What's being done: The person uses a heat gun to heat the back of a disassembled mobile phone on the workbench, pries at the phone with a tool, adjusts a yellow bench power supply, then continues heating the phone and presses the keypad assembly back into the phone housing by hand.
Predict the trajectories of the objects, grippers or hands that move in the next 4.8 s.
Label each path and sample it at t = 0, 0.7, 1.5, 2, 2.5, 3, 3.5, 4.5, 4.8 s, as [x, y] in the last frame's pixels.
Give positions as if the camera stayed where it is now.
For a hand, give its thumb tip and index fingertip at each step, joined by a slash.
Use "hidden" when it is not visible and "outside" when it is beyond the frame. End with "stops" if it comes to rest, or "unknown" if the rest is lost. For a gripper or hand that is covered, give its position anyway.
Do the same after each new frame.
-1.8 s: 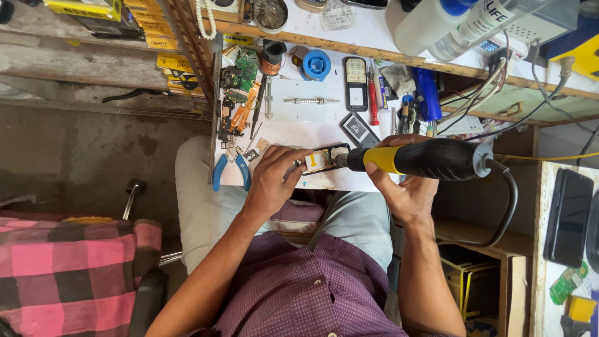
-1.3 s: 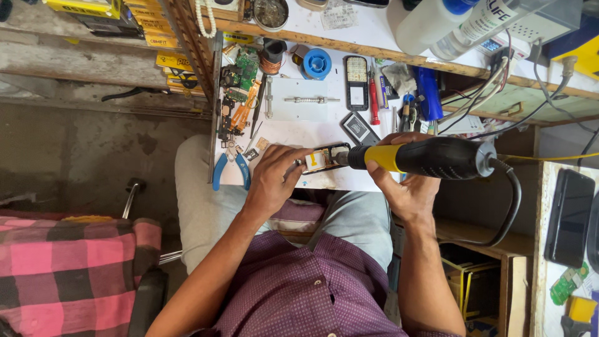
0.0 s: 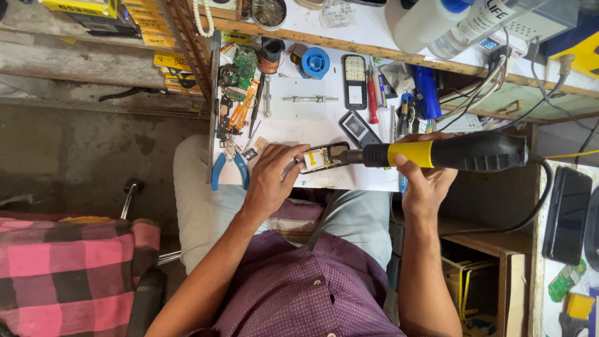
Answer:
black and yellow heat gun: [440, 154] [493, 162] [462, 166] [434, 164] [422, 158] [426, 151] [423, 151] stops
left hand: [299, 166]/[306, 144] [296, 164]/[301, 148] [302, 166]/[306, 146] [309, 174]/[308, 147] stops
right hand: [398, 159]/[423, 141] [518, 156]/[493, 142] [421, 165]/[451, 148] [387, 166]/[425, 145] [374, 163]/[405, 140] [375, 157]/[406, 133] [374, 156]/[403, 133] stops

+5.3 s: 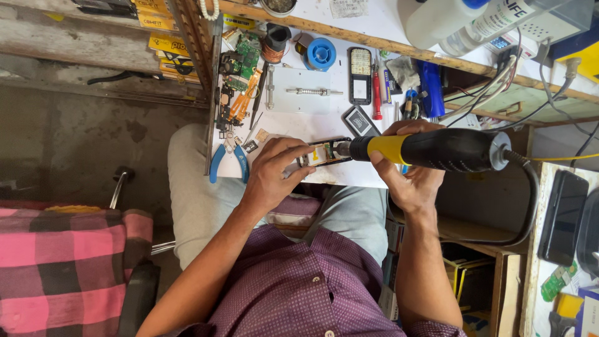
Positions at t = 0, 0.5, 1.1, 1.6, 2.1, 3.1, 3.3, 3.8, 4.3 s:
left hand: [313, 171]/[311, 149] [312, 171]/[309, 145] [311, 171]/[308, 141] [311, 171]/[307, 135] stops

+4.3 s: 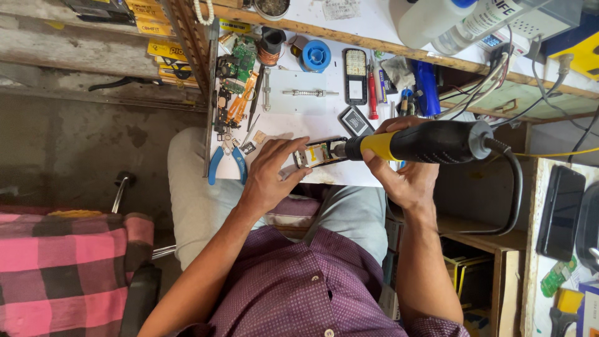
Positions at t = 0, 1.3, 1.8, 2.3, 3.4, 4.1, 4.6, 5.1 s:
black and yellow heat gun: [413, 144] [387, 147] [382, 146] [385, 146] [387, 141] [404, 140] stops
left hand: [308, 170]/[304, 136] [300, 172]/[297, 140] [298, 172]/[297, 141] [299, 172]/[296, 141] [299, 170]/[297, 138] [303, 168]/[303, 138] [304, 169]/[304, 138] [305, 171]/[307, 153]
right hand: [367, 153]/[392, 128] [351, 157]/[369, 140] [349, 158]/[365, 141] [350, 156]/[368, 138] [352, 156]/[371, 135] [363, 151]/[382, 133] stops

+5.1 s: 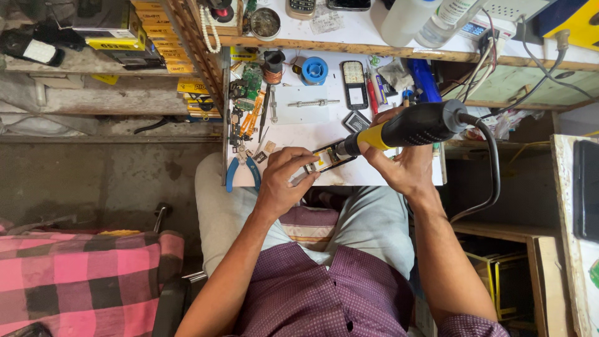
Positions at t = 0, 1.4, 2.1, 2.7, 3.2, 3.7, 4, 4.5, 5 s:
black and yellow heat gun: [401, 130] [403, 131] [404, 131] [404, 131] [402, 130] [415, 131] [415, 128] [410, 127] [409, 130]
right hand: [362, 146]/[377, 126] [364, 146]/[379, 124] [365, 146]/[381, 124] [365, 146]/[379, 128] [363, 147]/[377, 128] [370, 147]/[388, 124] [372, 146]/[389, 123] [369, 145]/[386, 124] [368, 145]/[384, 125]

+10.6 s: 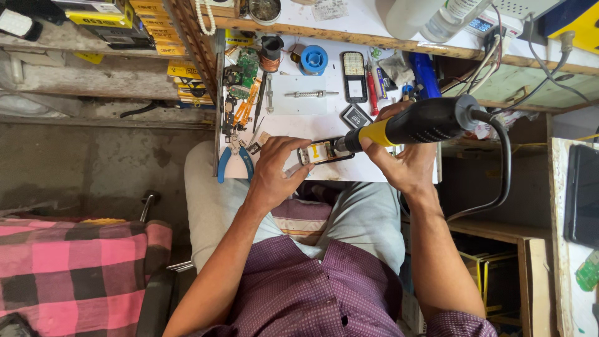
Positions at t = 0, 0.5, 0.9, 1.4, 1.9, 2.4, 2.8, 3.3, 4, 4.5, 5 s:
black and yellow heat gun: [406, 124] [407, 125] [410, 124] [409, 126] [413, 127] [426, 135] [423, 132] [418, 132] [411, 130] [412, 128] [418, 129]
right hand: [364, 140]/[381, 122] [365, 141]/[383, 121] [367, 139]/[385, 119] [366, 141]/[386, 120] [369, 142]/[386, 124] [375, 146]/[400, 127] [375, 144]/[398, 125] [371, 146]/[392, 124] stops

